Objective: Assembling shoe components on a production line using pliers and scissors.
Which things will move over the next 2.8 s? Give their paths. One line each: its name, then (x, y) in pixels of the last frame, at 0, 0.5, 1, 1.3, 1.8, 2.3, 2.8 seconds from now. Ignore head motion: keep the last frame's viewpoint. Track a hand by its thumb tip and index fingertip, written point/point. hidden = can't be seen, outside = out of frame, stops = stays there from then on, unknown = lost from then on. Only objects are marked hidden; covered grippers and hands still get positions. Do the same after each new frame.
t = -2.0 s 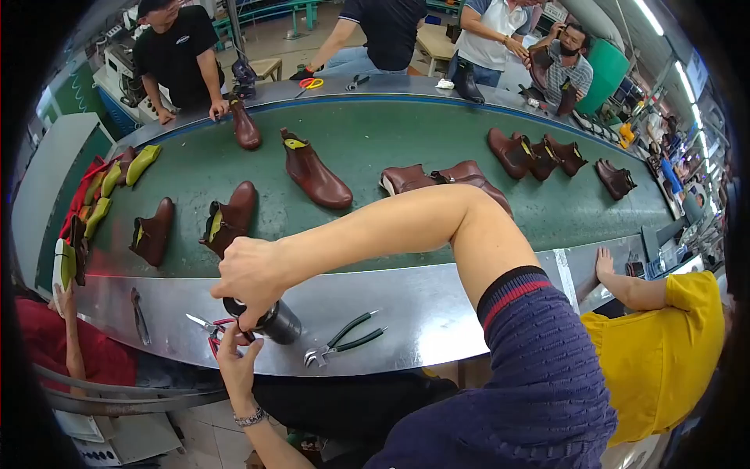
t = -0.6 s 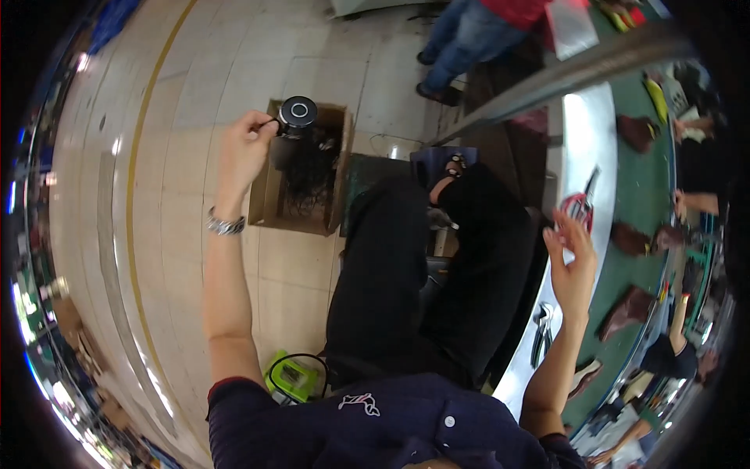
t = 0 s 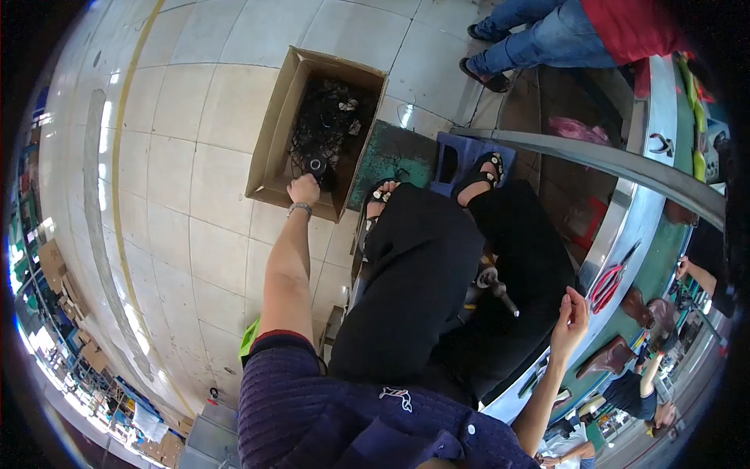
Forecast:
black flask bottle: (319, 172) (324, 194) (341, 185) hidden hidden hidden hidden
left hand: (313, 183)/(313, 182) (326, 214)/(326, 213) (340, 202)/(336, 196) (340, 180)/(334, 174) (346, 96)/(339, 77) (469, 148)/(473, 123) (466, 136)/(468, 117)
right hand: (568, 297)/(569, 290) (560, 290)/(562, 283) (571, 309)/(570, 293) outside outside outside unknown

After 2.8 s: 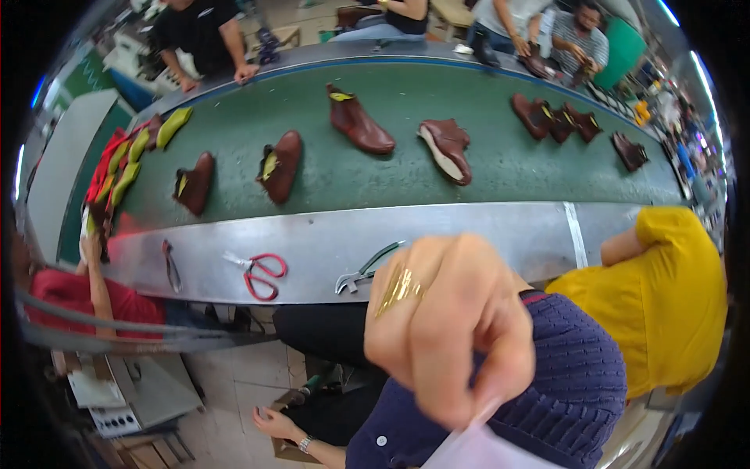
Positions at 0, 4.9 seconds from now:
right hand: (486, 428)/(452, 418) (286, 209)/(279, 184)

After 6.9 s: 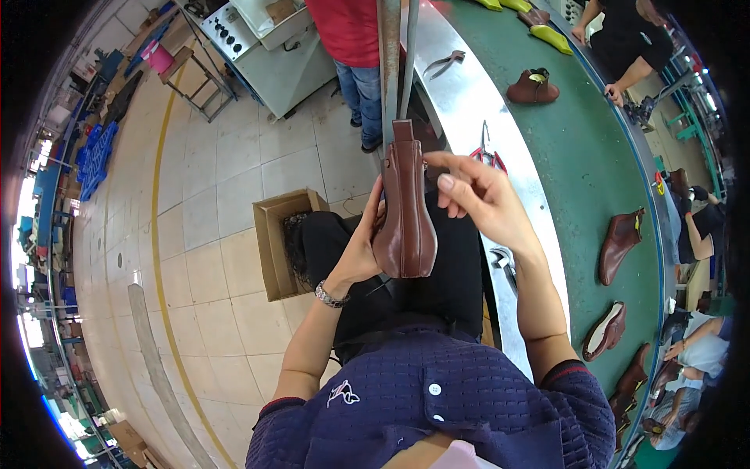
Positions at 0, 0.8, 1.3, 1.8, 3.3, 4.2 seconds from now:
brown leather boot on a last: (404, 209) (331, 241) (344, 269) (381, 263) (394, 266) (392, 262)
green-handled lasting pliers: (504, 263) (511, 269) (512, 268) (450, 239) (404, 221) (367, 185)
thin black tie band: hidden (306, 252) (328, 239) (367, 227) (374, 234) (373, 232)
left hand: (411, 259)/(377, 177) (318, 260)/(319, 247) (334, 251)/(346, 252) (375, 237)/(376, 230) (364, 203)/(369, 195) (362, 210)/(363, 193)
right hand: (442, 179)/(427, 167) (512, 285)/(527, 260) (519, 271)/(506, 268) (452, 258)/(444, 220) (417, 238)/(400, 210) (385, 209)/(368, 160)

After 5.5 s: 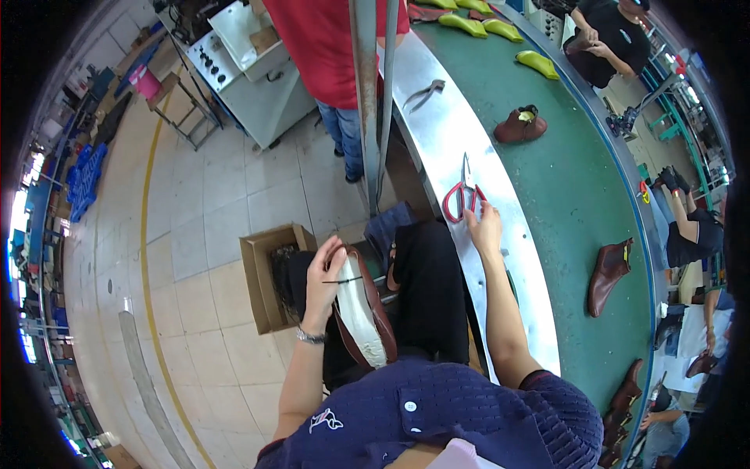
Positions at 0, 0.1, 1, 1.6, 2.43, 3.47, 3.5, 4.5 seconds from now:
brown leather boot on a last: (362, 310) (362, 309) (379, 302) (366, 302) (372, 304) (378, 297) (378, 296) (385, 298)
green-handled lasting pliers: hidden hidden (475, 282) (488, 276) (500, 270) (354, 326) (345, 330) (312, 283)
red-handled scissors: (465, 195) (465, 195) (393, 328) (466, 248) (467, 212) stops
thin black tie band: (346, 280) (345, 282) (353, 277) (336, 278) (237, 280) hidden hidden hidden
left hand: (343, 252)/(338, 238) (334, 264)/(332, 248) (350, 288)/(330, 265) (341, 287)/(338, 281) (243, 296)/(229, 290) (353, 324)/(343, 316) (357, 326)/(343, 312) (351, 290)/(348, 268)
right hand: (469, 214)/(484, 205) (460, 208)/(478, 201) (402, 322)/(402, 349) (467, 259)/(477, 247) (504, 274)/(522, 262) (413, 336)/(384, 300) (407, 339)/(372, 306) (375, 272)/(334, 257)

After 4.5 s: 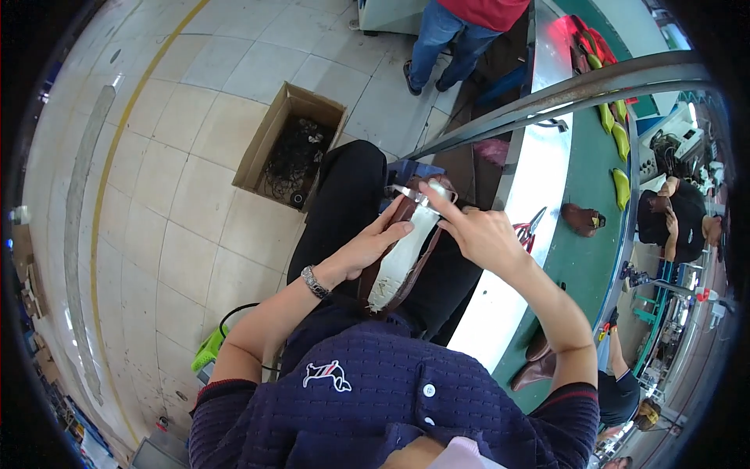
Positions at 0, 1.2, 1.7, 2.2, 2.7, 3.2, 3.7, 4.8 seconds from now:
brown leather boot on a last: (404, 246) (395, 244) (394, 239) (397, 238) (395, 239) (393, 238) (445, 225) (452, 202)
green-handled lasting pliers: (422, 199) (411, 234) (400, 256) (413, 299) (423, 294) (430, 280) (507, 272) (516, 232)
left hand: (411, 225)/(409, 198) (395, 253)/(395, 205) (387, 269)/(381, 229) (390, 299)/(382, 230) (392, 302)/(379, 235) (392, 304)/(398, 280) (466, 240)/(487, 208) (457, 226)/(483, 187)
right hand: (447, 227)/(428, 184) (419, 259)/(406, 215) (421, 277)/(387, 247) (405, 312)/(367, 304) (413, 307)/(377, 297) (423, 301)/(393, 271) (476, 288)/(502, 256) (488, 243)/(501, 213)

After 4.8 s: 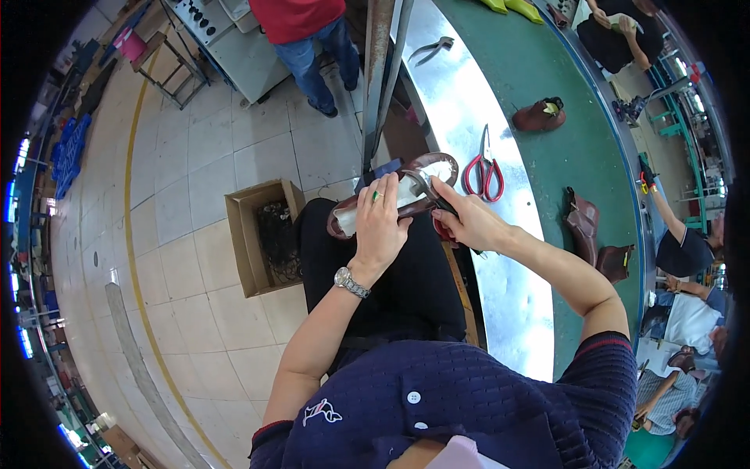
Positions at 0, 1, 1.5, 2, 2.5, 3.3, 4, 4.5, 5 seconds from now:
brown leather boot on a last: (398, 195) (396, 191) (400, 190) (391, 192) (390, 191) (389, 191) (387, 192) (388, 201) (352, 274)
green-handled lasting pliers: (435, 196) (430, 166) (449, 154) (420, 163) (410, 179) (393, 186) (367, 192) (371, 165) (450, 231)
left hand: (406, 218)/(394, 172) (406, 210)/(400, 177) (410, 207)/(402, 175) (405, 208)/(395, 177) (403, 209)/(400, 188) (385, 219)/(379, 189) (363, 229)/(354, 197) (354, 242)/(359, 206) (345, 257)/(343, 242)
right hand: (439, 213)/(433, 177) (433, 179)/(426, 144) (444, 177)/(438, 142) (436, 188)/(416, 149) (429, 199)/(410, 158) (410, 202)/(396, 157) (388, 216)/(374, 173) (390, 195)/(378, 151) (448, 248)/(448, 235)

